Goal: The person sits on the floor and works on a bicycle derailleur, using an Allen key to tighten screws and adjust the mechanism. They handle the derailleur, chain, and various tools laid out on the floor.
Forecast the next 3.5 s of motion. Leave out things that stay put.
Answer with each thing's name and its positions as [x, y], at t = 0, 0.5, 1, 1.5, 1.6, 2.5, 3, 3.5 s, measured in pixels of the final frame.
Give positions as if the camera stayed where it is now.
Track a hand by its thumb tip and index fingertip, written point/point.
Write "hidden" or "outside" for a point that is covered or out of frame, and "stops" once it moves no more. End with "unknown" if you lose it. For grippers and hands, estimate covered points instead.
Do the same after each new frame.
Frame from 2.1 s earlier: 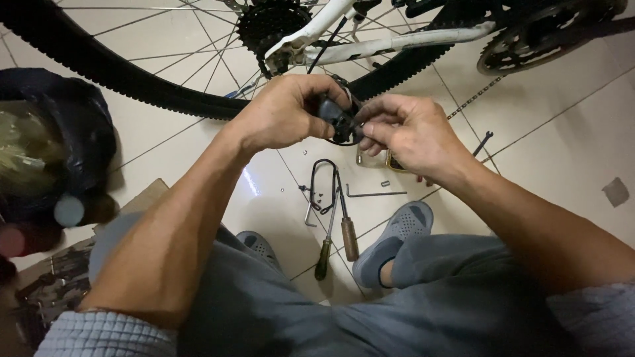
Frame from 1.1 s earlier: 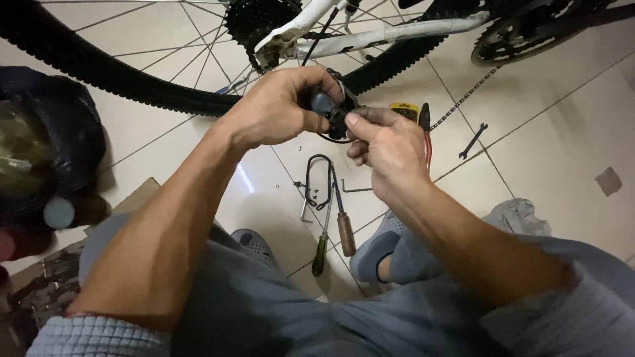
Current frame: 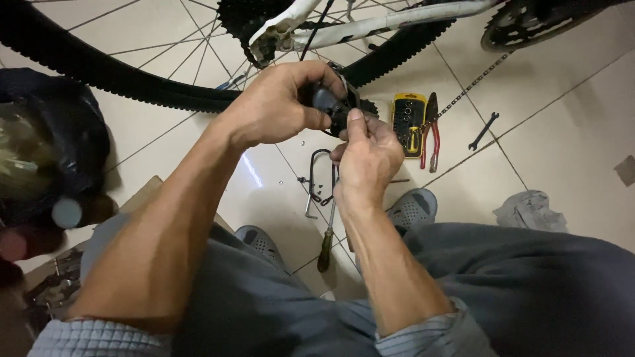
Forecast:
small metal screw: hidden hidden [352, 130] [340, 136] [329, 135] hidden hidden hidden
bicycle chain: [462, 94] [468, 88] [466, 93] [405, 134] [405, 132] [420, 88] [413, 87] [417, 83]
left hand: [327, 126]/[341, 95] [325, 127]/[342, 100] [315, 123]/[338, 87] [314, 134]/[320, 66] [315, 135]/[308, 66] [313, 138]/[315, 90] [322, 130]/[316, 90] [336, 136]/[313, 111]
right hand: [358, 112]/[355, 117] [358, 114]/[348, 120] [360, 134]/[363, 131] [344, 144]/[345, 139] [332, 146]/[331, 139] [376, 166]/[377, 158] [480, 113]/[463, 100] [412, 146]/[409, 128]

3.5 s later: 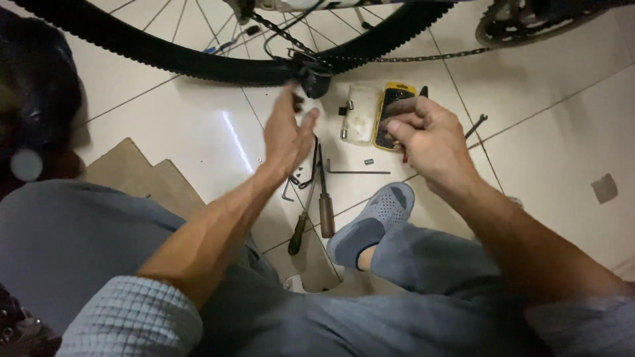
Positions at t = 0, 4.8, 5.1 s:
left hand: [317, 111]/[296, 82] [121, 232]/[132, 228] [124, 238]/[134, 234]
right hand: [390, 126]/[389, 108] [163, 104]/[182, 104] [152, 124]/[175, 121]

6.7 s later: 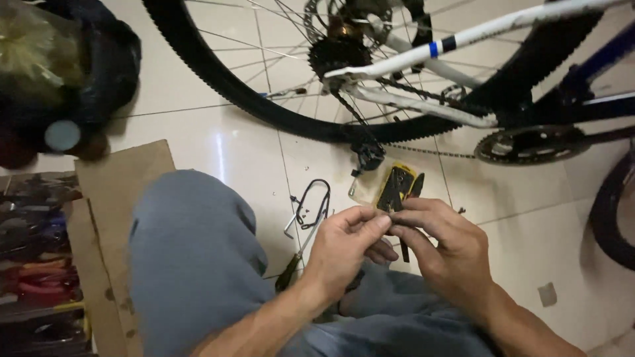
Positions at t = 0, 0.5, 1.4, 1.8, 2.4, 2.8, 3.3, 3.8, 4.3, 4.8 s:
black rear derailleur: [368, 152] [368, 152] [368, 152] [368, 152] [368, 152] [368, 152] [375, 156] [375, 160] [383, 172] [366, 164]
dark metal tweezers: [401, 234] [427, 219] [439, 224] [441, 223] [445, 220] [458, 213] [476, 212] [478, 212] [466, 213] [441, 219]
small metal screw: [388, 214] [396, 214] [403, 206] [408, 204] [413, 202] [427, 193] [446, 189] [447, 188] [437, 191] [411, 199]
bicycle chain: [427, 152] [427, 152] [427, 152] [427, 152] [427, 152] [427, 152] [427, 152] [443, 167] [472, 175] [461, 176]
left hand: [387, 219]/[392, 223] [393, 214]/[394, 215] [400, 207]/[400, 207] [400, 205]/[402, 205] [406, 203]/[411, 205] [372, 197]/[377, 196] [392, 172]/[370, 150] [390, 171]/[376, 160] [382, 167]/[382, 171] [352, 150]/[363, 164]
right hand: [395, 228]/[394, 219] [427, 238]/[424, 210] [437, 231]/[429, 212] [437, 228]/[431, 212] [441, 226]/[436, 211] [454, 221]/[450, 206] [472, 219]/[466, 202] [474, 216]/[469, 200] [464, 221]/[458, 203] [441, 226]/[434, 209]

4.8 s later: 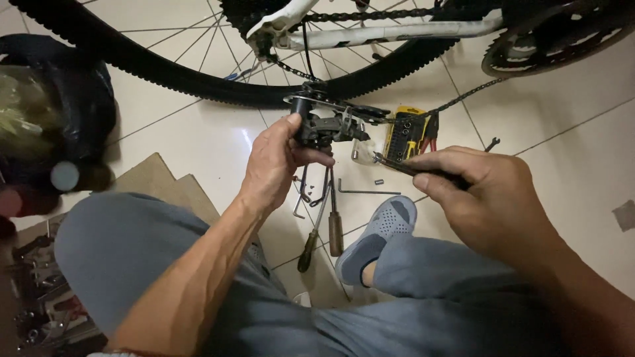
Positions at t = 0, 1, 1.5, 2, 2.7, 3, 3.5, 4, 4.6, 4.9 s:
black rear derailleur: [325, 125] [317, 133] [322, 134] [322, 136] [321, 141] [324, 144] [323, 145] [326, 145] [324, 139] [322, 137]
dark metal tweezers: [419, 173] [369, 162] [367, 157] [366, 155] [363, 146] [361, 147] hidden hidden hidden hidden
small metal screw: [377, 157] [339, 147] [338, 145] [335, 146] hidden hidden hidden hidden hidden hidden
bicycle chain: [442, 108] [411, 108] [402, 105] [399, 107] [410, 107] [421, 104] [433, 108] [435, 113] [442, 118] [442, 120]
left hand: [293, 116]/[317, 128] [307, 128]/[320, 138] [317, 138]/[331, 133] [318, 141]/[328, 135] [324, 146]/[331, 138] [331, 148]/[330, 148] [337, 155]/[328, 147] [338, 159]/[324, 151] [334, 156]/[322, 149] [331, 147]/[321, 149]
right hand: [418, 182]/[408, 161] [373, 172]/[365, 154] [371, 166]/[366, 149] [375, 163]/[365, 154] [378, 152]/[377, 155] [387, 159]/[385, 161] [385, 145]/[378, 150] [377, 160]/[373, 157] [367, 161]/[359, 151] [368, 149]/[363, 146]

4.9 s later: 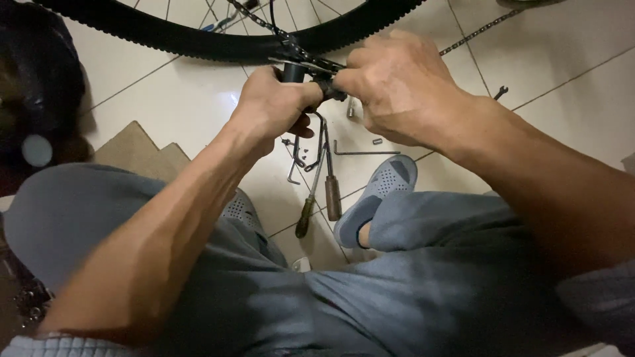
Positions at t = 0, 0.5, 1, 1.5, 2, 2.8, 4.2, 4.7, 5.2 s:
bicycle chain: [456, 45] [466, 33] [469, 24] [464, 28] [455, 33] [441, 38] [432, 44] [448, 35] [462, 31]
left hand: [321, 95]/[310, 98] [310, 82]/[302, 81] [307, 86]/[299, 70] [322, 99]/[323, 80] [326, 99]/[325, 81] [326, 101]/[325, 84] [315, 107]/[320, 70] [318, 107]/[324, 72] [316, 108]/[324, 76]
right hand: [364, 98]/[359, 95] [376, 91]/[368, 91] [368, 90]/[349, 90] [365, 94]/[343, 89] [371, 94]/[345, 86] [352, 101]/[348, 90] [354, 103]/[355, 94] [361, 93]/[355, 85] [361, 86]/[356, 92]

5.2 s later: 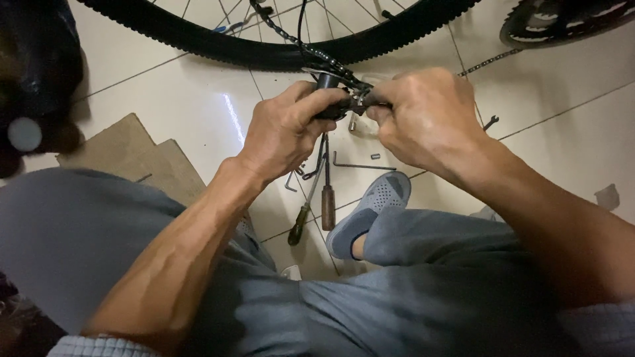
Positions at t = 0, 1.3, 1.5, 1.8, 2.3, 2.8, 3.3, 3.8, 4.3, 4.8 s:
dark metal tweezers: [369, 103] [364, 105] [363, 105] [378, 124] [359, 115] [347, 117] stops
bicycle chain: [476, 66] [473, 68] [473, 67] [438, 75] [448, 74] [445, 72] [448, 72] stops
left hand: [330, 122]/[343, 93] [317, 120]/[338, 103] [317, 116]/[335, 87] [309, 117]/[312, 53] [310, 122]/[309, 63] [314, 128]/[313, 74] [313, 129]/[315, 73] stops
right hand: [377, 106]/[371, 111] [367, 101]/[367, 105] [371, 107]/[370, 110] [380, 128]/[378, 122] [357, 117]/[360, 117] [351, 122]/[357, 120] [353, 122]/[352, 116] [356, 115]/[352, 113] stops

